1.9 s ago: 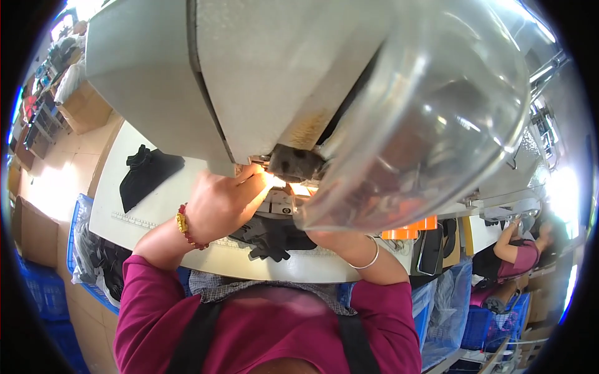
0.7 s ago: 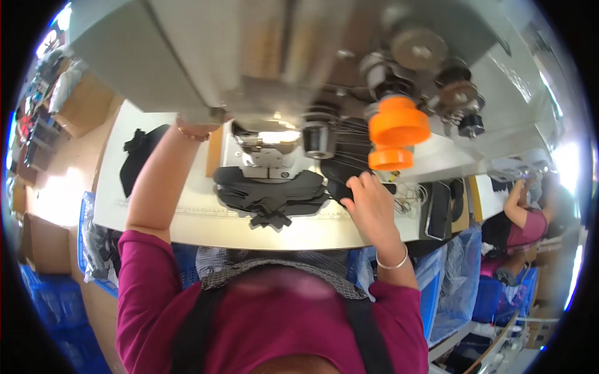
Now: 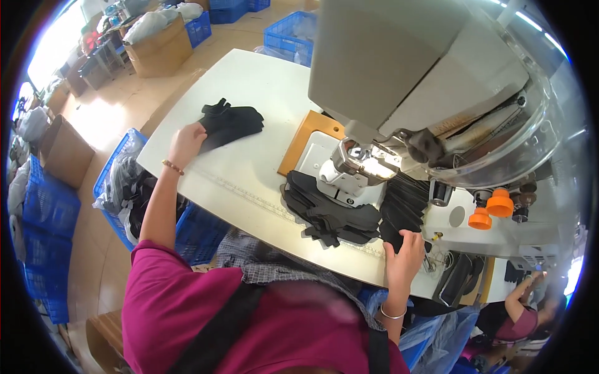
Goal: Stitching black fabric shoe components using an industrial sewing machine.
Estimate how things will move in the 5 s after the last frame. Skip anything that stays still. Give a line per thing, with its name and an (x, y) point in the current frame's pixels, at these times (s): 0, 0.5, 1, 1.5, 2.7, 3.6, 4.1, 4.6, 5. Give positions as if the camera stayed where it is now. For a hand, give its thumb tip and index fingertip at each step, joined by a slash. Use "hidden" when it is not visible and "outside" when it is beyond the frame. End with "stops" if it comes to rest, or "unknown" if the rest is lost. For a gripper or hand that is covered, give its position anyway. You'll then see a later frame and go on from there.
black tabbed fabric piece: hidden (331, 218) (340, 213) (358, 207) (350, 207) (357, 210) (379, 222) (374, 221) (360, 218)
black curved shoe panel: (393, 229) (403, 224) (381, 189) (373, 187) (381, 195) (371, 208) (397, 239) (390, 236) (361, 236)
left hand: (205, 136)/(204, 131) (310, 198)/(313, 191) (307, 193)/(311, 191) (343, 186)/(358, 175) (341, 174)/(358, 170) (346, 183)/(359, 178) (345, 188)/(364, 183) (350, 187)/(364, 181) (343, 179)/(355, 174)
right hand: (387, 246)/(403, 233) (403, 233)/(408, 226) (390, 187)/(388, 179) (385, 203)/(388, 187) (379, 199)/(383, 186) (383, 206)/(394, 206) (385, 203)/(391, 205) (380, 199)/(384, 178) (371, 214)/(368, 188)

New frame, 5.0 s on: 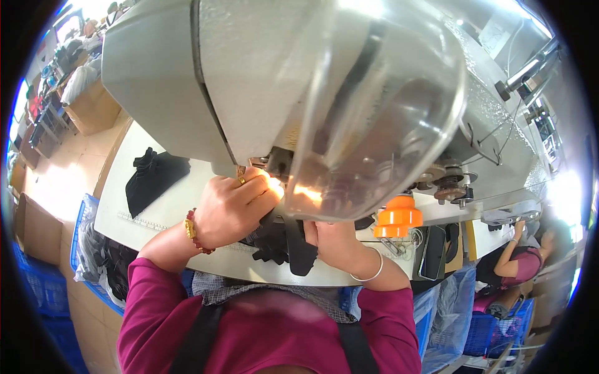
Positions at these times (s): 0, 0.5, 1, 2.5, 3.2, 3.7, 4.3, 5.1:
black tabbed fabric piece: (295, 234) (283, 240) (288, 236) (281, 215) (286, 224) (292, 225) (285, 208) (285, 187)
black curved shoe panel: (301, 251) (294, 231) (294, 223) (292, 208) (297, 216) (299, 218) (295, 204) (290, 187)
left hand: (261, 203)/(269, 195) (261, 211)/(267, 203) (265, 202)/(272, 192) (266, 199)/(273, 179) (264, 218)/(278, 208) (270, 217)/(283, 206) (271, 209)/(281, 193) (260, 195)/(268, 185)
right hand: (310, 222)/(296, 199) (307, 223)/(303, 211) (305, 222)/(298, 214) (298, 211)/(289, 201) (303, 207)/(301, 197) (303, 208)/(301, 196) (303, 204)/(300, 192) (307, 207)/(301, 197)

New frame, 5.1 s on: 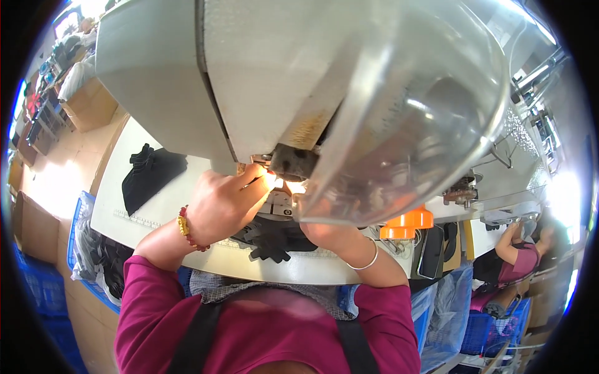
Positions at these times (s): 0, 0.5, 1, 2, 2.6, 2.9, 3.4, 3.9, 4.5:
black tabbed fabric piece: (284, 185) (276, 179) (219, 176) (154, 174) (154, 179) stops
black curved shoe panel: (288, 185) (281, 177) (229, 176) (163, 175) hidden hidden hidden hidden hidden
black curved shoe panel: hidden hidden hidden (349, 211) (325, 206) (306, 194) (295, 199) stops
left hand: (259, 193)/(267, 183) (261, 192)/(259, 184) (250, 152)/(253, 141) (146, 192)/(141, 182) (240, 220)/(245, 214) (246, 216)/(258, 209) (259, 203)/(271, 190) (259, 203)/(270, 190) (256, 205)/(264, 195)
right hand: (306, 206)/(300, 195) (304, 202)/(294, 182) (360, 215)/(366, 210) (351, 226)/(353, 219) (342, 202)/(336, 198) (327, 194)/(325, 185) (319, 212)/(317, 202) (314, 214)/(308, 197) (320, 210)/(312, 199)

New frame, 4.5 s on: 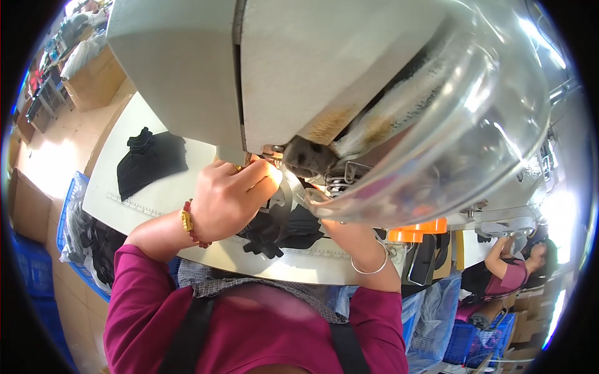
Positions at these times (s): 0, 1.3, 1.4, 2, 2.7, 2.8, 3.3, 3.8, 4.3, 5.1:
black tabbed fabric piece: (273, 220) (290, 233) (290, 236) (294, 244) (269, 229) (264, 225) (277, 232) (279, 210) (272, 215) (282, 208)
black curved shoe panel: (295, 192) (308, 242) (306, 243) (300, 254) (289, 217) (284, 218) (289, 212) (291, 203) stops
left hand: (255, 198)/(263, 188) (264, 205)/(277, 194) (263, 205)/(276, 194) (255, 210)/(263, 201) (271, 182)/(259, 181) (264, 177)/(259, 173) (262, 201)/(259, 201) (261, 201)/(271, 184) (253, 203)/(258, 194) (268, 211)/(287, 201)
right hand: (317, 207)/(310, 195) (302, 215)/(302, 203) (301, 215)/(301, 204) (306, 228)/(294, 216) (300, 218)/(292, 205) (301, 220)/(293, 205) (301, 214)/(290, 206) (299, 207)/(294, 188) (305, 209)/(296, 190) (302, 205)/(301, 187)

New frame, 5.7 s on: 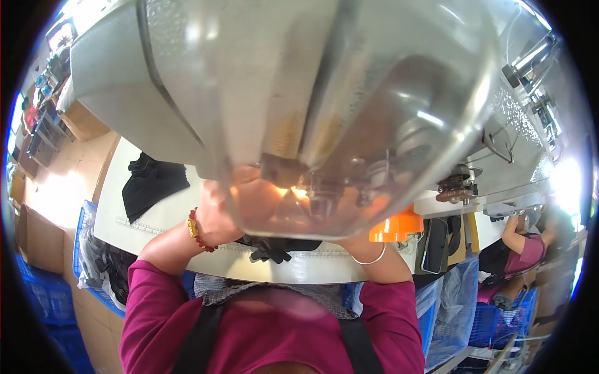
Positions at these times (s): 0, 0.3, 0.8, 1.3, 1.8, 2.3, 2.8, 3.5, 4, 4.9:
black tabbed fabric piece: (285, 208) (275, 201) (277, 185) (276, 188) (217, 162) (177, 143) (155, 178) (152, 185) stops
black curved shoe panel: (285, 200) (282, 198) (283, 185) (281, 187) (225, 163) (185, 145) (160, 181) hidden hidden hidden
black curved shoe panel: hidden hidden hidden hidden hidden hidden (346, 212) (343, 212) (303, 195) (298, 201)
left hand: (273, 202)/(271, 194) (258, 191)/(260, 191) (257, 193)/(260, 185) (261, 194)/(259, 183) (233, 131)/(237, 128) (155, 153)/(155, 154) (141, 191)/(137, 184) (237, 223)/(240, 218) (249, 214)/(259, 208) (251, 198)/(261, 188)
right hand: (300, 203)/(297, 190) (300, 213)/(297, 202) (301, 205)/(300, 194) (305, 198)/(298, 187) (373, 200)/(379, 195) (350, 233)/(355, 215) (348, 229)/(356, 213) (352, 213)/(356, 209) (320, 191)/(322, 195) (306, 204)/(309, 193)

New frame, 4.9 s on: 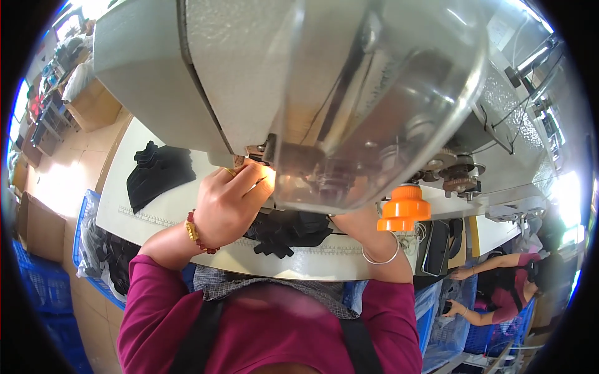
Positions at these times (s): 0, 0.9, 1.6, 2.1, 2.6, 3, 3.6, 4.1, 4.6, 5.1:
black tabbed fabric piece: (276, 220) (288, 219) (305, 231) (290, 231) (283, 239) (293, 236) (274, 219) (288, 221) (282, 207) (272, 222)
black curved shoe panel: (304, 196) (306, 200) (332, 237) (302, 231) (292, 230) (299, 231) (289, 211) (297, 210) (291, 198) (286, 203)
left hand: (258, 191)/(269, 181) (271, 205)/(287, 192) (270, 206)/(281, 194) (264, 198)/(274, 184) (258, 204)/(267, 194) (261, 206)/(273, 193) (258, 186)/(263, 175) (269, 201)/(275, 190) (260, 197)/(270, 186) (248, 201)/(265, 191)
right hand: (312, 200)/(315, 189) (316, 192)/(315, 178) (327, 205)/(318, 191) (303, 221)/(298, 206) (314, 217)/(298, 195) (312, 212)/(297, 199) (305, 222)/(294, 206) (300, 230)/(290, 205) (325, 186)/(297, 184) (327, 181)/(307, 173)

